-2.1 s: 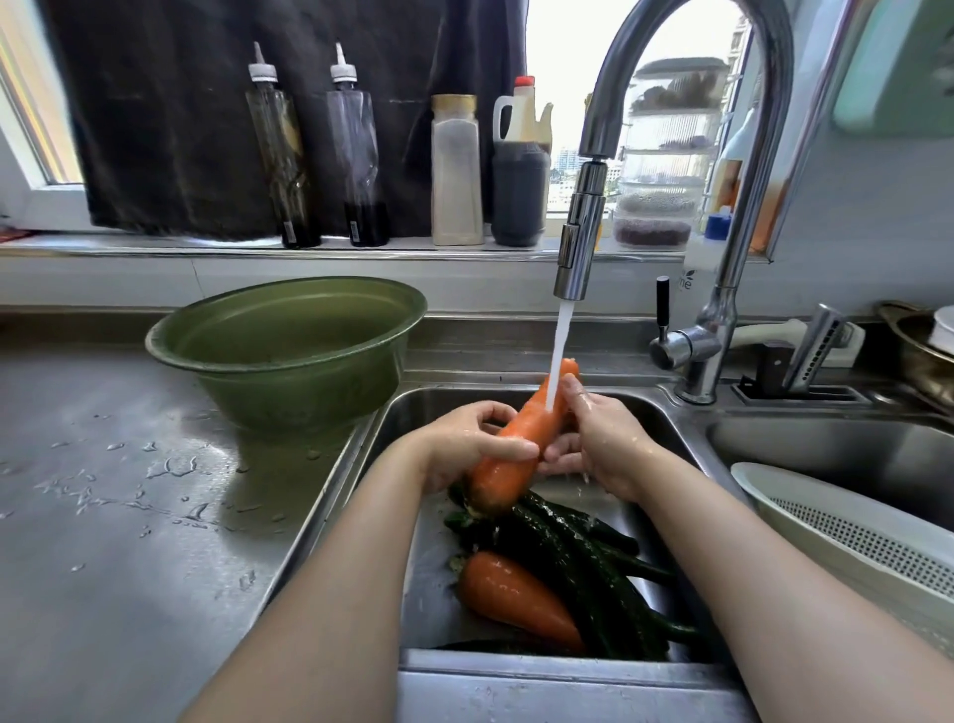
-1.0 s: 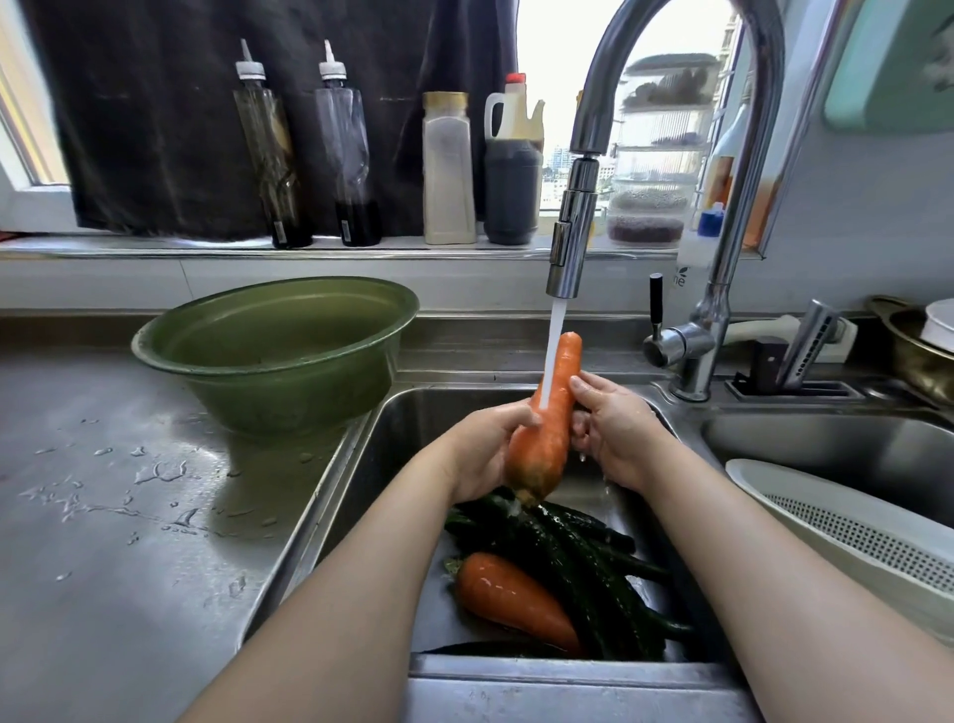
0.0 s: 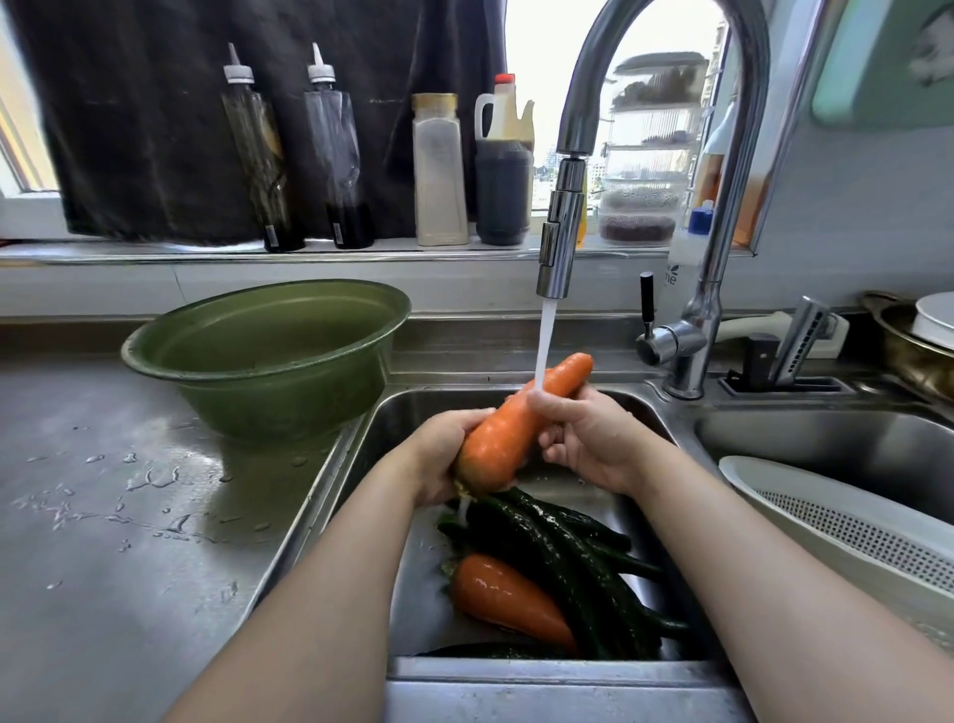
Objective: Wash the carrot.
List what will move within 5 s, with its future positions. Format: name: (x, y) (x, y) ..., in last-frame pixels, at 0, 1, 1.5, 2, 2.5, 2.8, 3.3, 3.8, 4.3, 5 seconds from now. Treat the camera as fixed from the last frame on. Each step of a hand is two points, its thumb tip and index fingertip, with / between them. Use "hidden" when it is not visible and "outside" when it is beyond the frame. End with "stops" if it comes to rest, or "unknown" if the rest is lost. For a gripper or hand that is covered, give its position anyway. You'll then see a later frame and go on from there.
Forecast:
large orange carrot: (516, 426) (549, 409) (553, 408) (553, 406) (559, 414) (566, 411) (562, 408) (563, 400) (565, 400) (575, 410)
left hand: (498, 413)/(518, 432) (533, 398)/(544, 412) (522, 387)/(535, 411) (519, 386)/(531, 416) (537, 401)/(544, 411) (546, 405)/(550, 408) (532, 380)/(543, 411) (541, 376)/(538, 394) (537, 380)/(553, 400) (552, 427)/(565, 418)
right hand: (524, 392)/(524, 387) (544, 374)/(557, 380) (541, 375)/(563, 380) (541, 374)/(552, 387) (542, 372)/(553, 400) (552, 370)/(563, 401) (543, 370)/(551, 396) (543, 373)/(548, 393) (556, 355)/(573, 385) (583, 353)/(585, 392)

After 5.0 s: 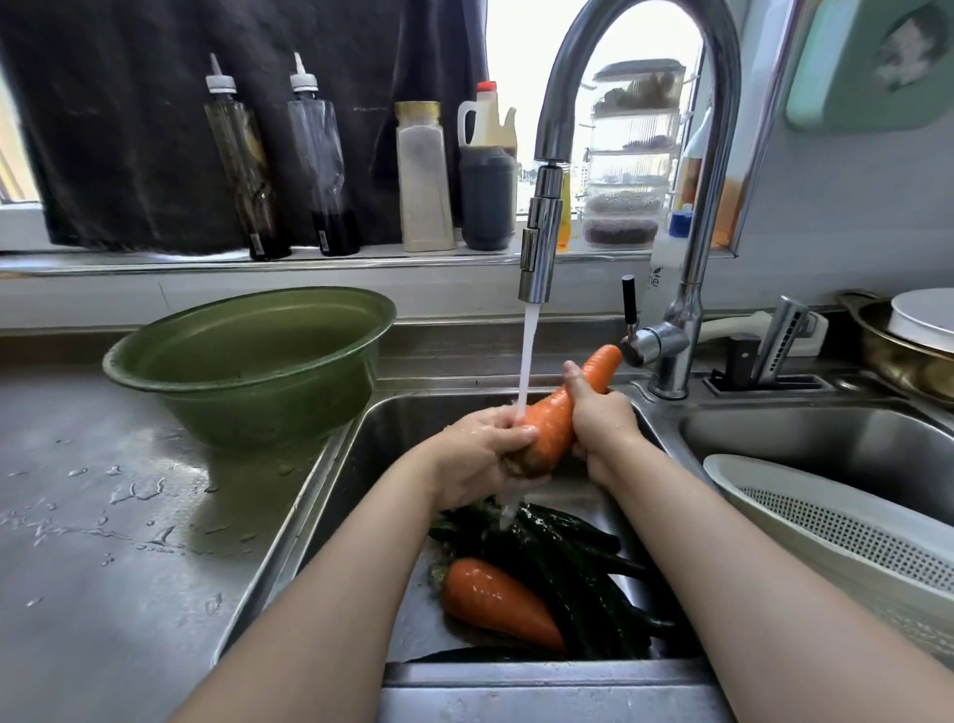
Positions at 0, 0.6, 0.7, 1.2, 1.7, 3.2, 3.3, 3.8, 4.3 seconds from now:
large orange carrot: (560, 413) (552, 401) (553, 388) (597, 408) (590, 384) (463, 422) (456, 423) (479, 431) (544, 412)
left hand: (537, 430)/(551, 421) (541, 489)/(535, 469) (529, 464)/(520, 424) (564, 484)/(558, 478) (562, 452)/(551, 454) (463, 398)/(480, 424) (474, 406)/(485, 416) (504, 412)/(520, 435) (532, 410)/(551, 411)
right hand: (568, 356)/(572, 394) (509, 386)/(523, 395) (498, 383)/(523, 379) (521, 397)/(535, 398) (522, 357)/(523, 368) (542, 318)/(503, 355) (533, 326)/(504, 356) (580, 349)/(540, 362) (570, 362)/(552, 398)

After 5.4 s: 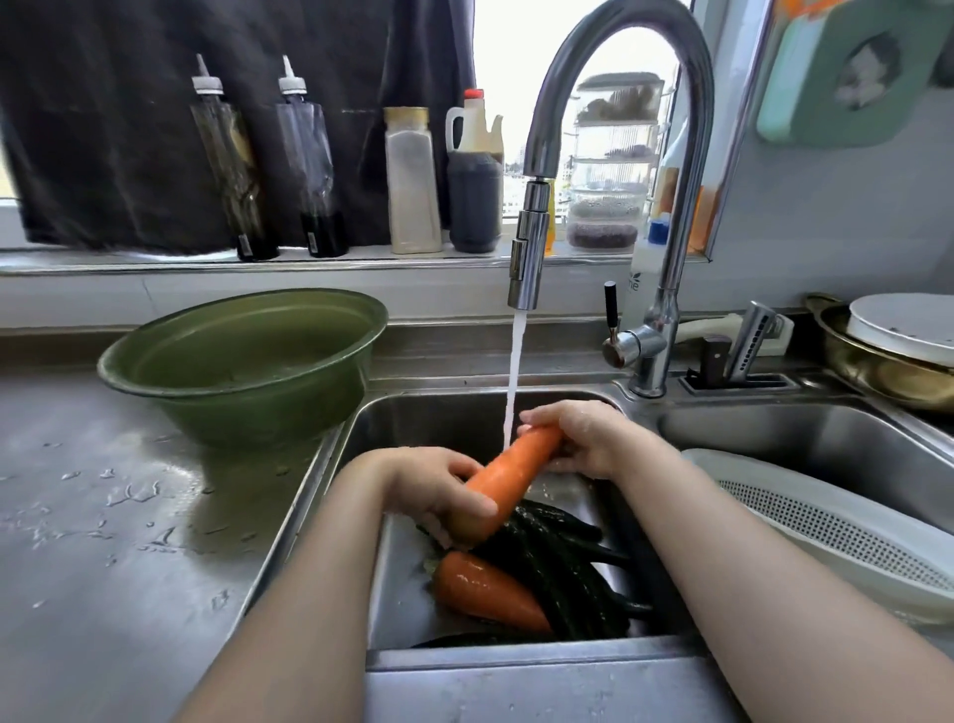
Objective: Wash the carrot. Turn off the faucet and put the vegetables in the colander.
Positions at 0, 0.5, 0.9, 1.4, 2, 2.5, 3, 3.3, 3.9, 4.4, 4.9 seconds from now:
large orange carrot: (504, 480) (427, 648) stops
thick orange carrot: (489, 592) (489, 592) (490, 592) (512, 601) (522, 465) (533, 509) (487, 605) stops
black faucet lever: (611, 307) (611, 307) (611, 307) (611, 307) (611, 307) (611, 307) (611, 307) (611, 307) (629, 293) stops
long dark green cucumber: (540, 564) (540, 564) (540, 564) (540, 564) (540, 564) (540, 564) (540, 564) (540, 564) (540, 564) (540, 564) (521, 546)
left hand: (495, 511)/(497, 491) (453, 580)/(463, 561) (466, 567)/(431, 553) (480, 591)/(461, 560) (479, 387)/(483, 413) (501, 436)/(486, 455) (524, 481)/(521, 495) (590, 386)/(580, 379) (627, 313)/(624, 269) (539, 409)/(545, 384) (502, 545)/(512, 501)
right hand: (517, 429)/(520, 427) (500, 553)/(512, 555) (521, 590)/(518, 497) (519, 527)/(514, 472) (500, 457)/(506, 477) (509, 460)/(515, 519) (529, 468)/(521, 477) (590, 389)/(572, 387) (677, 335)/(621, 276) (577, 405)/(563, 410) (511, 571)/(531, 534)

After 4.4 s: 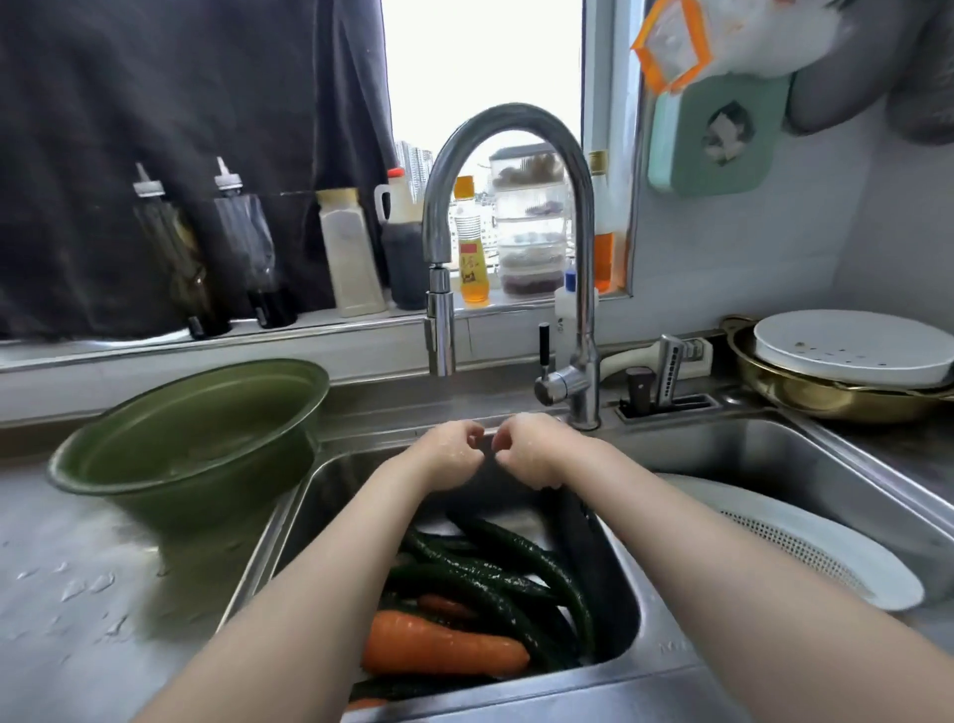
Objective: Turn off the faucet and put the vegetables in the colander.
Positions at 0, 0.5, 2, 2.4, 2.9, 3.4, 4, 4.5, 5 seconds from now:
long dark green cucumber: (484, 596) (471, 588) (773, 451) (779, 519) (832, 535) stops
long curved green cucumber: (546, 568) (546, 568) (546, 568) (546, 568) (546, 568) (546, 568) (487, 479) (671, 435) (732, 516)
left hand: (475, 456)/(483, 430) (455, 590)/(466, 544) (686, 472)/(686, 428) (668, 529)/(664, 487) (665, 483)/(667, 470) (480, 521)/(489, 503) (477, 500)/(489, 463) (637, 443)/(643, 413) (696, 528)/(683, 504)
right hand: (506, 450)/(497, 455) (464, 615)/(485, 574) (809, 449)/(803, 456) (795, 523)/(775, 521) (714, 488)/(684, 483) (511, 513)/(518, 519) (504, 496)/(502, 484) (697, 455)/(688, 433) (760, 538)/(734, 508)

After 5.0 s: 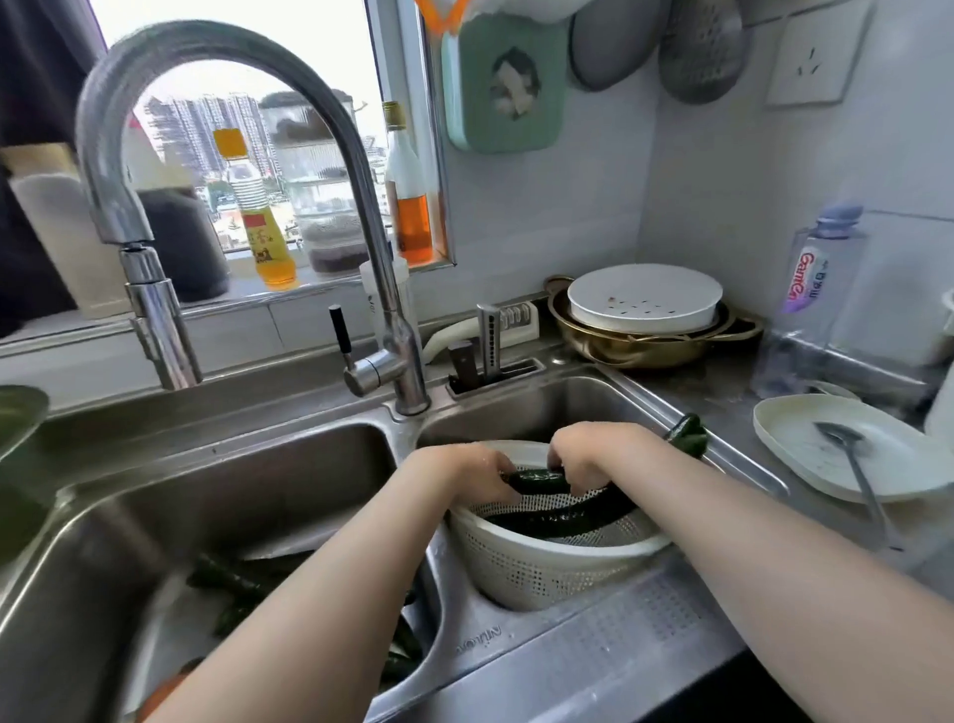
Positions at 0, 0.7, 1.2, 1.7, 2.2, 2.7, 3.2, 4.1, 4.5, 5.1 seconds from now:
long curved green cucumber: (544, 482) (551, 513) stops
bunch of green cucumbers: (354, 581) (354, 581) (329, 586) (317, 567) (330, 461) (560, 428) (574, 470) (607, 488) (624, 497) (624, 497)
straight dark green cucumber: hidden hidden hidden hidden (237, 593) (237, 593) (237, 593) (237, 593) (237, 593) (247, 576)
left hand: (518, 498)/(512, 473) (428, 437)/(425, 434) (264, 606)/(296, 567) (280, 622)/(307, 537) (314, 503)/(316, 431) (551, 458)/(553, 415) (558, 500)/(546, 463) (475, 446)/(475, 449) (276, 535)/(291, 527) (270, 595)/(296, 531)
right hand: (576, 494)/(558, 467) (439, 429)/(440, 447) (320, 626)/(335, 591) (301, 621)/(319, 583) (337, 503)/(332, 461) (597, 459)/(605, 447) (590, 500)/(588, 470) (492, 443)/(494, 450) (317, 540)/(325, 544) (313, 571)/(318, 564)

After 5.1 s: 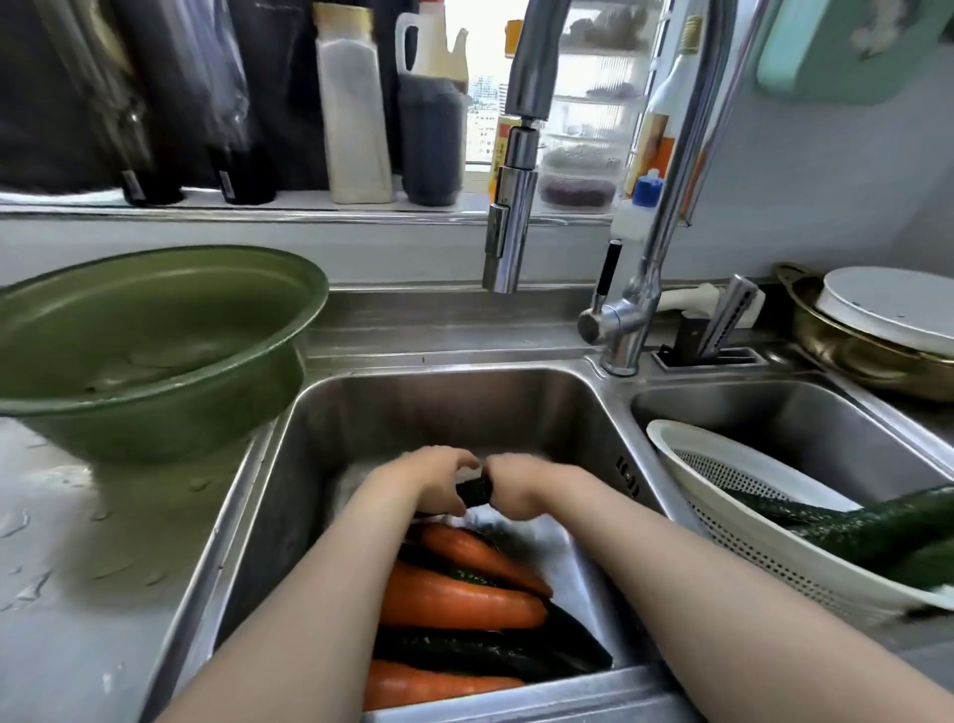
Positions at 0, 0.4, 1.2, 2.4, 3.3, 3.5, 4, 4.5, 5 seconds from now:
thick orange carrot: (452, 602) (452, 602) (452, 602) (452, 602) (419, 563) (427, 617) stops
small slim carrot: (480, 556) (480, 556) (480, 556) (480, 556) (462, 515) (457, 504) (452, 503) (465, 524) (465, 524)
straight dark green cucumber: (474, 490) (549, 443) (817, 470) (825, 493) stops
slim dark green cucumber: (470, 575) (470, 575) (470, 575) (470, 575) (527, 581) (505, 574) (471, 557) (461, 549) (453, 510)
left hand: (459, 511)/(478, 457) (521, 427)/(524, 431) (783, 453)/(768, 451) (514, 507)/(518, 498) (447, 545)/(446, 516) (433, 556)/(441, 538) (434, 545)/(451, 498) (437, 553)/(451, 505) (420, 532)/(426, 486)
right hand: (497, 501)/(494, 495) (558, 449)/(571, 441) (850, 462)/(832, 453) (524, 509)/(525, 505) (445, 538)/(448, 512) (474, 530)/(471, 524) (469, 545)/(468, 529) (482, 570)/(467, 516) (466, 642)/(499, 626)

